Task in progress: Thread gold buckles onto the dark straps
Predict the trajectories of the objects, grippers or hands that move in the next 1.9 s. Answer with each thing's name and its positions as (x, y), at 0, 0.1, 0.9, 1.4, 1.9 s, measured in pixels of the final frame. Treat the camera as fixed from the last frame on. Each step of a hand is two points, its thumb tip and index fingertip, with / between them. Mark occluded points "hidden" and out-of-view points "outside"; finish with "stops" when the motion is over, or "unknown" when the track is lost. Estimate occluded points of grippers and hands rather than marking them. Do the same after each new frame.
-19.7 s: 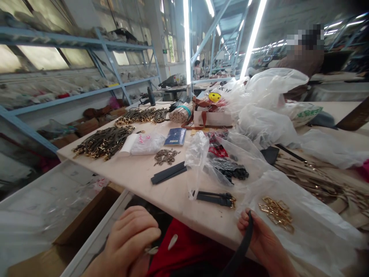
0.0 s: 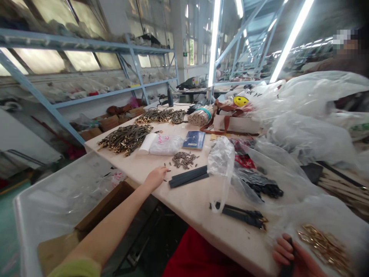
dark strap: (288, 264) outside (279, 220) (289, 234) (289, 234)
left hand: (166, 171)/(170, 170) (171, 173)/(174, 170) (163, 187)/(170, 186) (157, 176)/(158, 177) (199, 213)/(196, 217)
right hand: (291, 239)/(287, 239) (294, 240)/(289, 238) (315, 200)/(327, 196) outside outside

